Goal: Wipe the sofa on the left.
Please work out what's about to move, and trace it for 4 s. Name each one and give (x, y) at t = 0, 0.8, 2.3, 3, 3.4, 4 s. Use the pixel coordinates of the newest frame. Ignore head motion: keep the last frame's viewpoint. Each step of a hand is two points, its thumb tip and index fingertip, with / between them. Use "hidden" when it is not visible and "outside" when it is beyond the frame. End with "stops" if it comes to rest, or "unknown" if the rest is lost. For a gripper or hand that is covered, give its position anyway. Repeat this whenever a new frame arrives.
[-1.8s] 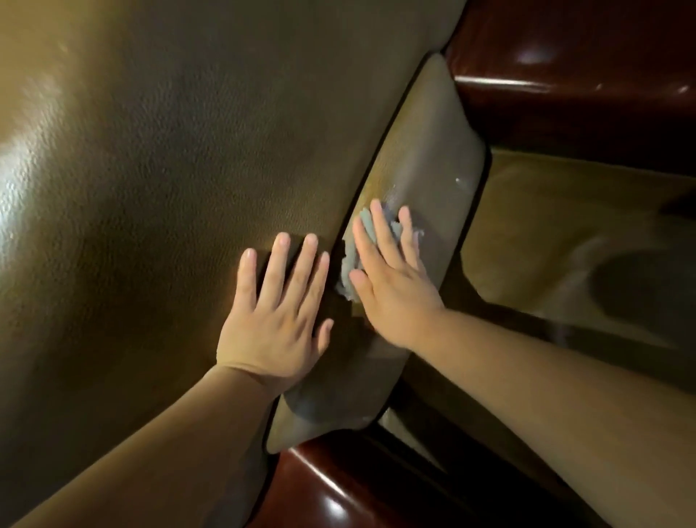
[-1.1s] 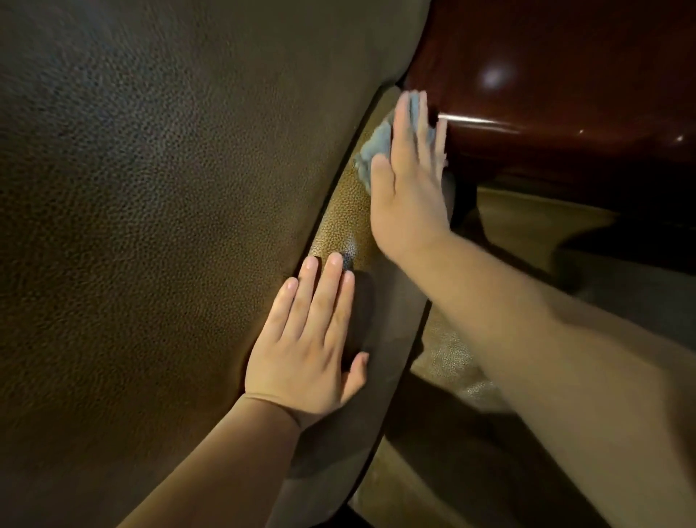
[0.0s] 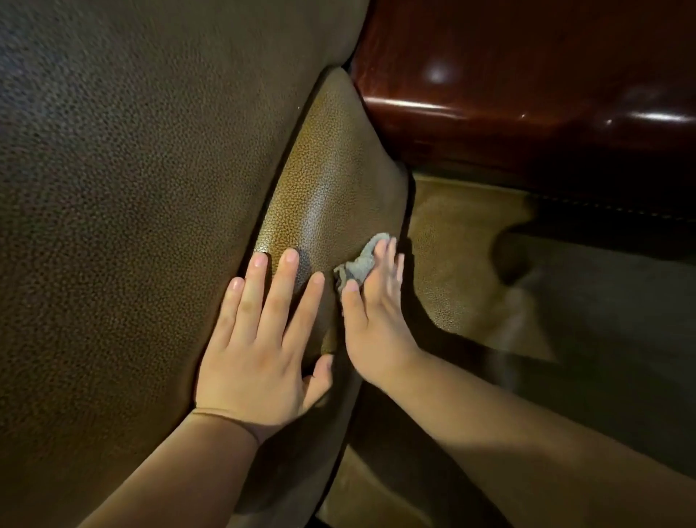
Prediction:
small gray-blue cleaning cloth: (367, 263) (385, 225) (351, 338) (307, 421) (299, 441) (339, 349)
left hand: (320, 346)/(306, 267) (319, 344)/(309, 268) outside/(217, 467) (256, 522)/(224, 461) (257, 523)/(226, 460) (258, 521)/(230, 458)
right hand: (349, 276)/(383, 234) (383, 240)/(388, 219) (330, 346)/(362, 299) (286, 450)/(318, 388) (289, 469)/(296, 410) (326, 363)/(346, 314)

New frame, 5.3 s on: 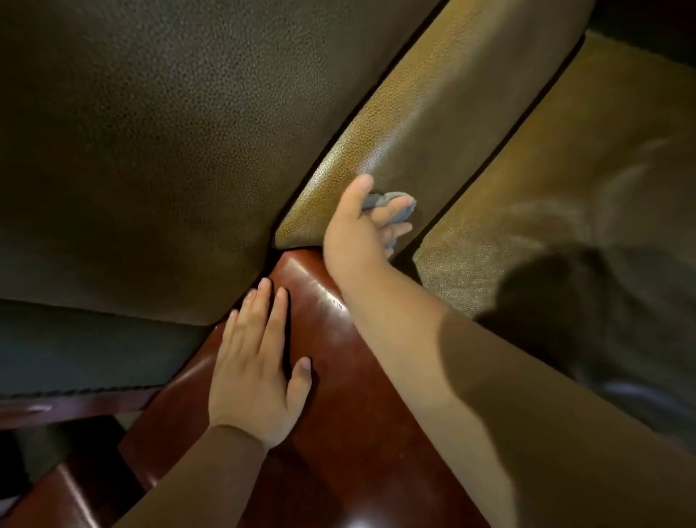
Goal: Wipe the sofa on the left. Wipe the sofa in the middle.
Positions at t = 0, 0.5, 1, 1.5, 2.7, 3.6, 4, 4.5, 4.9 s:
small gray-blue cleaning cloth: (389, 211) (385, 202) (375, 243) (453, 496) hidden hidden hidden hidden hidden
left hand: (304, 349)/(279, 292) (302, 352)/(278, 290) (297, 351)/(279, 292) outside unknown
right hand: (354, 169)/(388, 201) (338, 191)/(405, 189) (376, 257)/(363, 239) outside/(444, 464) unknown

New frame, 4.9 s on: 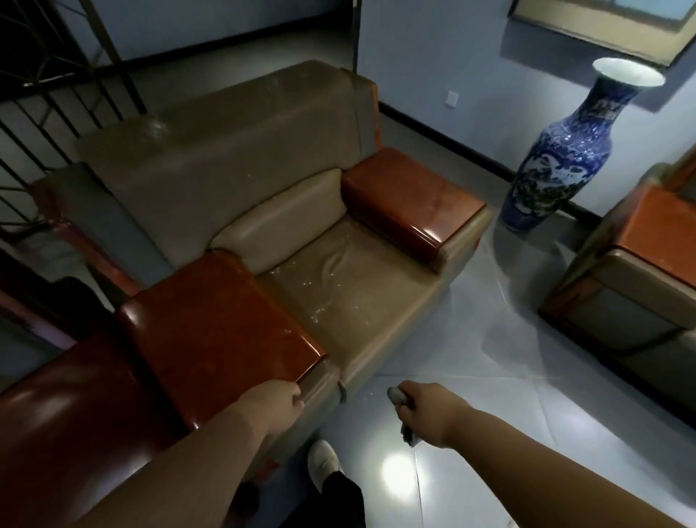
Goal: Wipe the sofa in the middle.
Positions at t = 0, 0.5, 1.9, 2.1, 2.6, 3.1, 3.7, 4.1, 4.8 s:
small gray-blue cleaning cloth: (401, 408) (373, 343) (323, 325) (323, 330) (334, 342) (348, 358) (342, 311) (324, 314) (308, 308)
left hand: (303, 398)/(300, 386) (293, 345)/(278, 338) (305, 334)/(290, 315) (306, 335)/(291, 315) (307, 335)/(291, 314) (306, 333)/(291, 314) (306, 334)/(288, 314) (304, 335)/(281, 317) (307, 333)/(283, 316)
right hand: (399, 405)/(403, 412) (369, 342)/(373, 348) (324, 335)/(311, 324) (320, 341)/(308, 328) (331, 353)/(318, 341) (348, 378)/(335, 362) (337, 319)/(332, 302) (324, 321)/(311, 308) (304, 318)/(296, 306)

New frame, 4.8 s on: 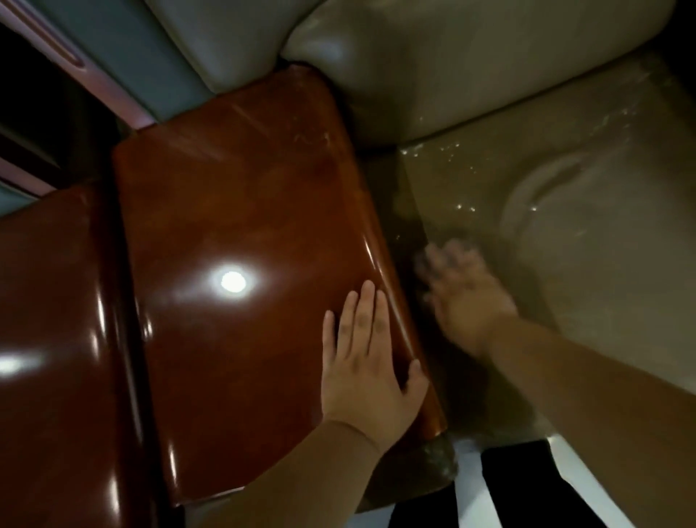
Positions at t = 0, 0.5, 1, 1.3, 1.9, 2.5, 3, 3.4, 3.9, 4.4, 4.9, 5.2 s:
small gray-blue cleaning cloth: (444, 272) (424, 270) (419, 254) (458, 189) (414, 239) (444, 191) (446, 158) (421, 170) (426, 158) (440, 157) (446, 155) (422, 198)
left hand: (417, 358)/(379, 294) (383, 203)/(347, 155) (382, 204)/(351, 154) (382, 205)/(350, 156) (380, 207)/(349, 159) (385, 172)/(354, 132) (357, 150)/(319, 103) (356, 152)/(319, 103) (357, 153)/(319, 100) (355, 153)/(317, 102) (357, 153)/(321, 104) (356, 151)/(323, 103)
right hand: (425, 293)/(420, 253) (414, 294)/(391, 256) (418, 277)/(391, 240) (432, 215)/(433, 169) (410, 264)/(386, 226) (442, 204)/(431, 165) (431, 175)/(433, 140) (413, 182)/(404, 150) (416, 171)/(413, 137) (422, 169)/(425, 139) (418, 171)/(424, 143) (418, 222)/(408, 189)

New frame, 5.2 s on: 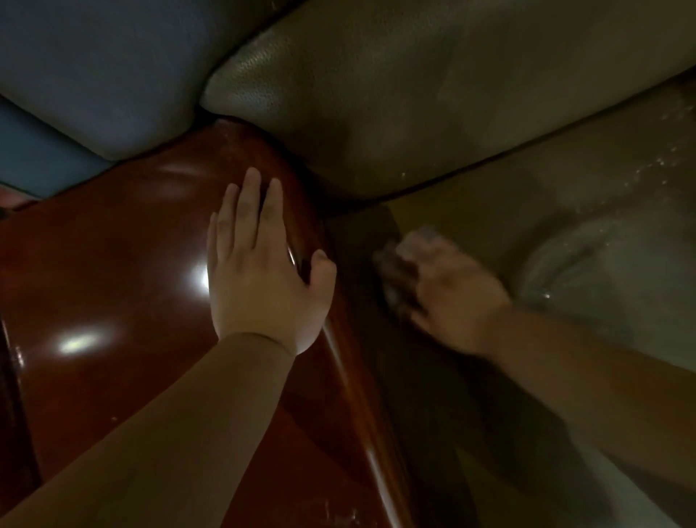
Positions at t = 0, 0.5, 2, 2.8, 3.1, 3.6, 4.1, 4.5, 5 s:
small gray-blue cleaning cloth: (408, 270) (483, 251) (672, 318) (580, 483) (655, 485) outside (684, 433) outside outside
left hand: (316, 247)/(266, 178) (315, 248)/(268, 179) (495, 368)/(460, 319) (499, 384)/(469, 326) (530, 420)/(506, 361) (588, 406)/(558, 350) (599, 353)/(567, 295) (592, 352)/(561, 296) (578, 349)/(550, 295)
right hand: (403, 303)/(389, 256) (462, 288)/(456, 232) (637, 339)/(644, 280) (567, 520)/(553, 459) (608, 500)/(630, 448) outside (668, 465)/(666, 403) outside (671, 368)/outside

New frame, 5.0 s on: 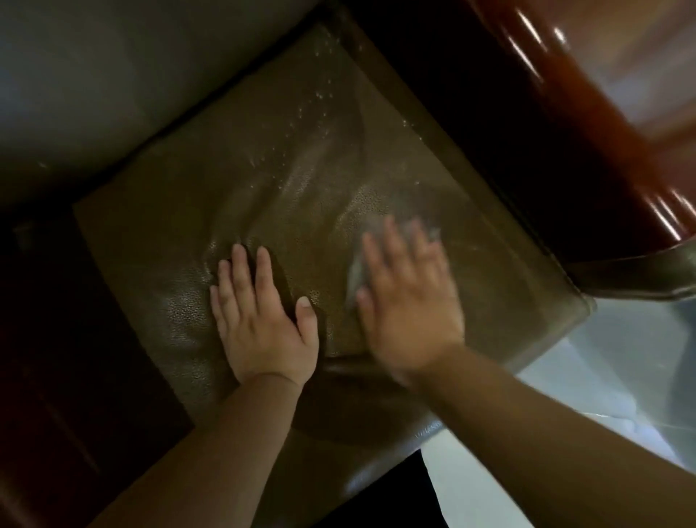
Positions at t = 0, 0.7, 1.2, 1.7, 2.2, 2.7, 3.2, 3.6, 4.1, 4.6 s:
small gray-blue cleaning cloth: (389, 263) (387, 187) (400, 123) (376, 97) (362, 93) (291, 119) (235, 148) (249, 104) (203, 151) (259, 173)
left hand: (296, 296)/(252, 251) (225, 239)/(170, 202) (227, 241)/(175, 211) (202, 229)/(149, 203) (195, 213)/(141, 198) (197, 215)/(142, 199) (198, 214)/(143, 200) (199, 216)/(144, 200) (203, 217)/(148, 200) (196, 210)/(154, 188)
right hand: (361, 287)/(371, 232) (371, 215)/(369, 148) (382, 141)/(397, 91) (357, 111)/(374, 62) (337, 113)/(352, 66) (273, 145)/(267, 94) (227, 178)/(205, 136) (227, 120)/(225, 81) (187, 187)/(173, 146) (259, 207)/(234, 167)

